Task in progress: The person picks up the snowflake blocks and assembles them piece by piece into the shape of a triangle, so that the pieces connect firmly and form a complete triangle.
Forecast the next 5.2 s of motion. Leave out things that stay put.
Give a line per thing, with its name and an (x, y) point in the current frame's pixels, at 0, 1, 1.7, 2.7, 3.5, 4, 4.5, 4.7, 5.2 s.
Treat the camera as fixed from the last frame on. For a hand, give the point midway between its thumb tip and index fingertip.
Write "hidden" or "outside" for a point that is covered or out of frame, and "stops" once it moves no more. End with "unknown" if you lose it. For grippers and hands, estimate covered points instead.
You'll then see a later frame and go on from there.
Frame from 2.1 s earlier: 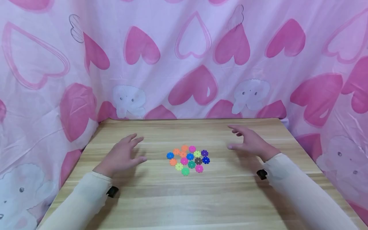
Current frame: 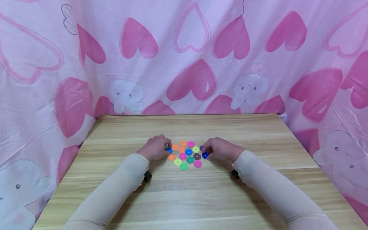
blue snowflake block: (170, 151) (166, 147) (173, 143) (181, 147) stops
dark blue snowflake block: (205, 155) (204, 150) (196, 139) (190, 146) (190, 147) (188, 147) (185, 144) (186, 145) (187, 147)
left hand: (170, 153) (167, 150) (173, 144) (181, 148) (182, 150) (182, 149) (179, 147) (180, 148) (182, 149)
right hand: (205, 158) (203, 154) (196, 141) (189, 149) (188, 150) (189, 147) (200, 140) (202, 144) (204, 153)

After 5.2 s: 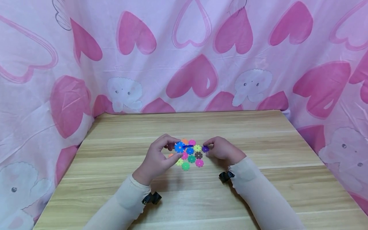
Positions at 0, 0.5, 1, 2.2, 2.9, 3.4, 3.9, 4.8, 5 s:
blue snowflake block: (179, 147) (178, 146) (177, 145) (176, 143) (178, 146) (178, 147) (172, 151) (169, 150) (169, 150)
dark blue snowflake block: (188, 146) (187, 145) (185, 143) (184, 141) (186, 145) (185, 146) (179, 149) (176, 147) (176, 147)
purple snowflake block: (206, 149) (206, 154) (206, 152) (195, 140) (195, 144) (194, 144) (187, 148) (184, 146) (184, 146)
right hand: (206, 152) (207, 157) (207, 155) (194, 141) (194, 143) (193, 143) (186, 146) (198, 160) (198, 163)

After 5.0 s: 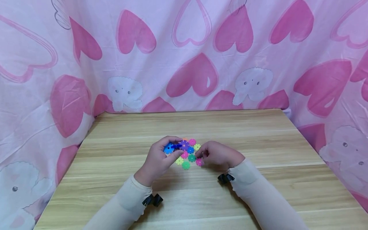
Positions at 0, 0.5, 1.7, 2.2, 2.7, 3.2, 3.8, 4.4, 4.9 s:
pink snowflake block: (200, 162) (199, 162) (193, 144) (192, 142) (192, 142) (191, 144) stops
right hand: (199, 162) (200, 165) (195, 147) (194, 142) (194, 143) (192, 147) (191, 147) (198, 152) (201, 158)

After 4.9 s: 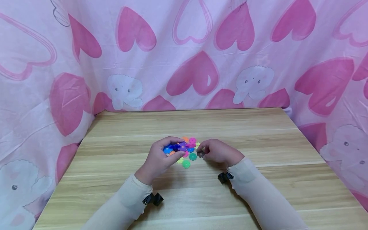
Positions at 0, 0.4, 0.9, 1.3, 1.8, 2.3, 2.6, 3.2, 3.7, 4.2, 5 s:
blue snowflake block: (168, 149) (168, 150) (166, 148) (164, 147) (166, 147) (166, 148) (167, 149) (159, 137) (164, 130) (171, 132) (174, 134)
dark blue snowflake block: (175, 147) (175, 148) (173, 145) (171, 143) (172, 144) (173, 145) (174, 147) (166, 139) (168, 136) (174, 140) (176, 141)
purple snowflake block: (183, 146) (183, 146) (180, 143) (179, 142) (180, 143) (181, 144) (181, 145) (174, 140) (173, 142) (176, 148) (179, 149)
pink snowflake block: (191, 146) (191, 146) (188, 142) (187, 140) (188, 141) (189, 143) (189, 144) (182, 142) (176, 148) (176, 155) (178, 156)
brown snowflake block: (201, 154) (204, 158) (202, 147) (199, 137) (197, 139) (197, 141) (196, 142) (189, 144) (180, 154) (176, 161) (178, 164)
yellow snowflake block: (198, 146) (198, 146) (198, 146) (198, 146) (198, 146) (198, 146) (198, 146) (198, 146) (198, 146) (198, 146) (205, 155)
left hand: (185, 148) (185, 148) (183, 144) (181, 143) (182, 144) (183, 145) (183, 147) (167, 133) (167, 131) (175, 134) (176, 136)
right hand: (201, 157) (205, 160) (200, 152) (198, 137) (196, 140) (195, 143) (194, 143) (190, 145) (194, 141) (199, 149) (205, 157)

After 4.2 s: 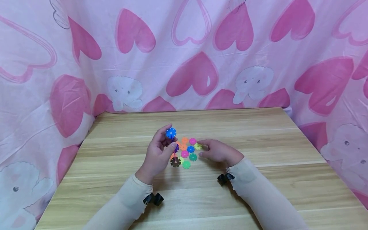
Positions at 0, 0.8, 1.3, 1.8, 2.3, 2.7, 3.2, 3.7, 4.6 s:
blue snowflake block: (171, 133) (173, 134) (176, 135) (181, 138) (182, 140) (182, 141) (182, 142) (182, 141) (177, 136)
dark blue snowflake block: (173, 141) (176, 142) (177, 142) (181, 146) (182, 147) (182, 149) (182, 149) (182, 149) (178, 143)
purple snowflake block: (176, 148) (179, 150) (179, 149) (182, 153) (183, 155) (184, 155) (184, 155) (184, 154) (180, 151)
pink snowflake block: (175, 155) (177, 157) (177, 157) (179, 160) (180, 162) (180, 161) (181, 162) (182, 161) (177, 158)
brown snowflake block: (175, 162) (177, 164) (177, 164) (179, 166) (179, 167) (180, 167) (181, 167) (181, 167) (177, 164)
yellow snowflake block: (198, 146) (205, 155) (195, 142) (193, 138) (192, 139) (191, 141) (191, 142) (191, 141) (185, 135)
left hand: (175, 134) (176, 137) (177, 138) (182, 142) (183, 143) (184, 144) (184, 145) (184, 144) (179, 139)
right hand: (198, 149) (205, 158) (194, 142) (192, 139) (191, 141) (190, 144) (189, 144) (189, 143) (191, 152)

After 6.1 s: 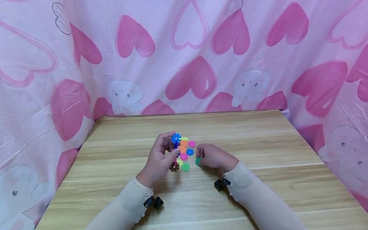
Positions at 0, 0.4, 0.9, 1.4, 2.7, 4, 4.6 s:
blue snowflake block: (176, 138) (176, 138) (177, 140) (172, 149) (165, 145) stops
purple snowflake block: (178, 153) (178, 153) (179, 155) (177, 164) (171, 160) stops
pink snowflake block: (175, 161) (175, 161) (175, 163) (176, 170) (171, 167) stops
brown snowflake block: (174, 167) (174, 166) (174, 168) (177, 176) (171, 172) stops
yellow snowflake block: (185, 139) (184, 138) (185, 140) (180, 148) (173, 145) stops
dark green snowflake block: (198, 161) (194, 140) (193, 140) (187, 146) (180, 142) stops
light green snowflake block: (185, 167) (185, 167) (185, 167) (185, 167) (185, 167) (190, 172) (189, 143)
right hand: (198, 163) (195, 141) (194, 140) (188, 146) (187, 149) (193, 176) (188, 144)

